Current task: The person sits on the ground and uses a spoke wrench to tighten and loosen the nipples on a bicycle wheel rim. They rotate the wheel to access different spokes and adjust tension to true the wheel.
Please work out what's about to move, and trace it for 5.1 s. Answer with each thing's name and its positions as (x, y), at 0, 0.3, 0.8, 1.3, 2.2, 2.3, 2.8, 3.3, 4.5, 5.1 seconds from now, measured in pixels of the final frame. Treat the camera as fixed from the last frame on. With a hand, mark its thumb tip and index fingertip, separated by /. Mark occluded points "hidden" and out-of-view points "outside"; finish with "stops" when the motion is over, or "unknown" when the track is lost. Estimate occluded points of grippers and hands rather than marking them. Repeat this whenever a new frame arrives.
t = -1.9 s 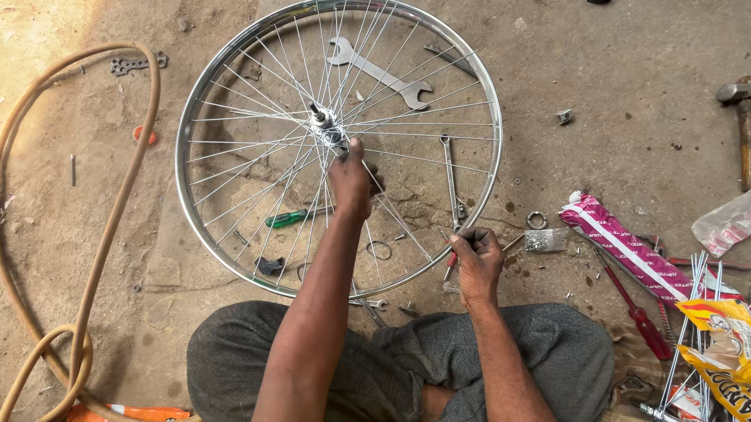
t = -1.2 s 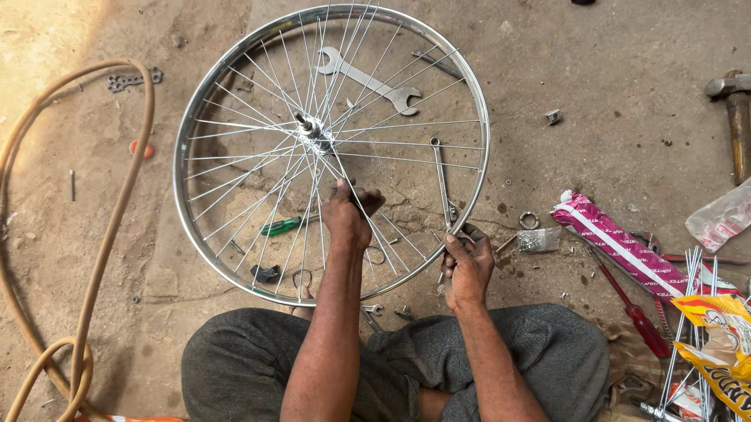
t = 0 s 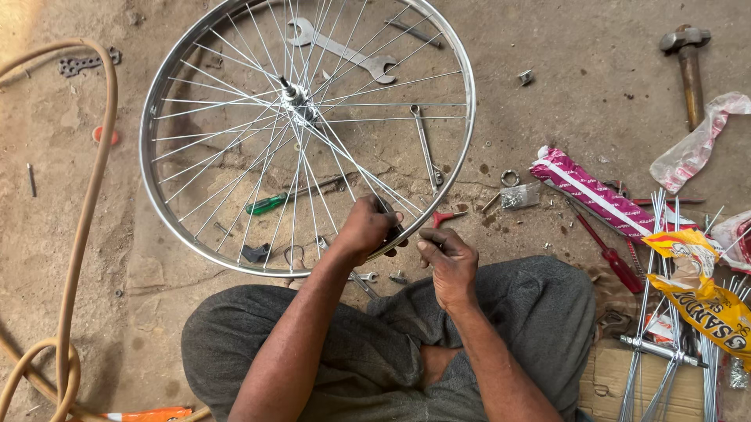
left hand: (399, 213)/(393, 218) (405, 212)/(389, 204) (404, 213)/(392, 210) (403, 212)/(392, 211) (403, 224)/(398, 233) (409, 228)/(404, 234) (421, 223)/(403, 236) (410, 221)/(394, 234) (412, 231)/(408, 238) (414, 223)/(401, 240)

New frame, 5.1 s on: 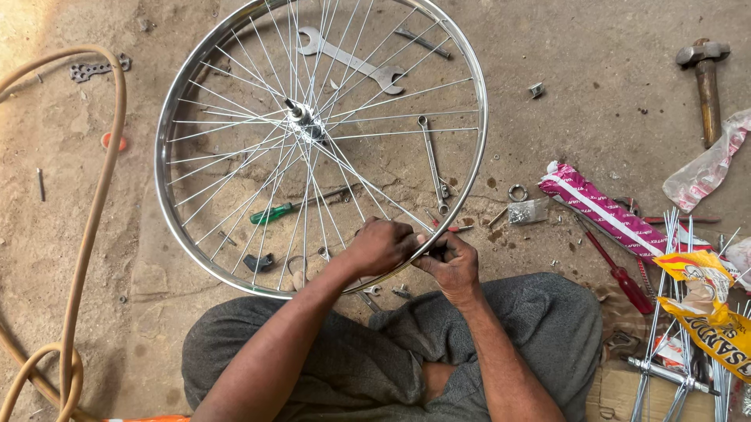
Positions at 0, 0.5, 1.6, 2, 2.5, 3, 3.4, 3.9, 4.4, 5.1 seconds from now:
silver spoked bicycle wheel: (320, 142) (317, 145) (312, 146) (309, 142) (310, 145) (308, 138) (304, 137) stops
left hand: (415, 240)/(403, 257) (413, 240)/(406, 253) (393, 224)/(389, 237) (394, 250)/(392, 253) (408, 226)/(398, 222) (411, 225)/(411, 230) (410, 216)/(407, 228) stops
right hand: (416, 259)/(421, 251) (413, 261)/(420, 255) (410, 264)/(415, 256) (406, 262)/(410, 256) (391, 276)/(394, 266) (469, 226)/(463, 215) (445, 228)/(442, 225) (427, 241)/(422, 234) (423, 236)/(429, 231) (416, 239)/(425, 236)

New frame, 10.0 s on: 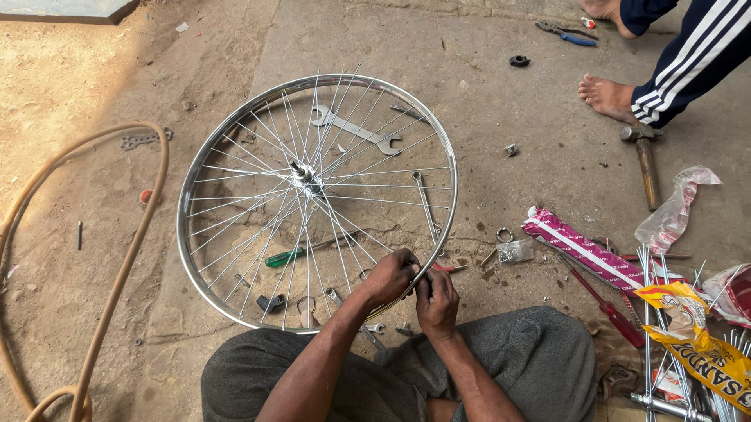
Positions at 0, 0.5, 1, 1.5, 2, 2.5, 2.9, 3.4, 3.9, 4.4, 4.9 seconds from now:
right hand: (420, 277)/(426, 271) (425, 275)/(430, 270) (422, 282)/(425, 269) (422, 281)/(426, 270) (421, 283)/(425, 276) (423, 276)/(426, 269) (425, 274)/(428, 267) (423, 276)/(427, 270) (421, 273)/(428, 270) (429, 272)/(432, 270) (438, 272)/(454, 260)

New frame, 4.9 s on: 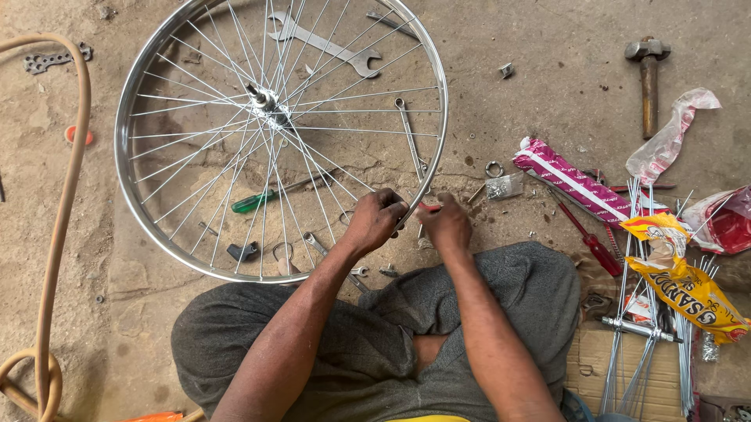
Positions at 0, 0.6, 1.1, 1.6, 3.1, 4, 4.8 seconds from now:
red Y-shaped spoke wrench: (428, 210) (444, 228) (435, 226) (430, 233) (418, 239) (419, 233) (435, 164)
right hand: (424, 213)/(441, 199) (449, 232)/(441, 215) (442, 229)/(433, 218) (436, 236)/(430, 224) (421, 225)/(418, 231) (429, 218)/(421, 230) (479, 199)/(473, 195)

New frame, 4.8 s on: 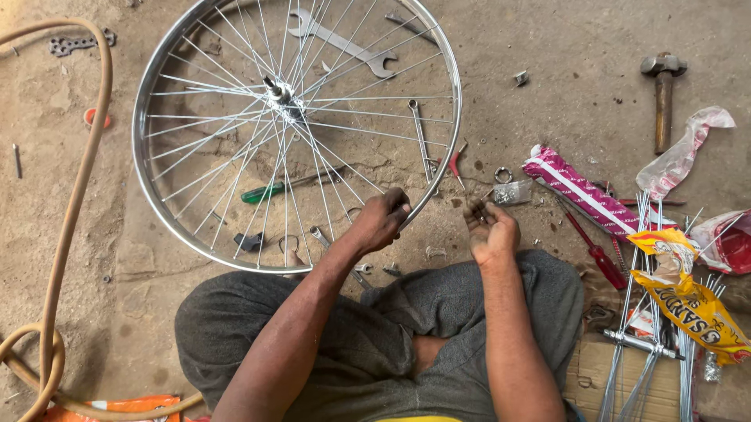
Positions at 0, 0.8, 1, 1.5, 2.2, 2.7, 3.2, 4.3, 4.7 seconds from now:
right hand: (485, 207)/(479, 202) (424, 230)/(422, 222) (422, 231)/(421, 224) (409, 229)/(412, 228) (411, 229)/(415, 226) (414, 230)/(420, 224) (413, 226)/(416, 221) stops

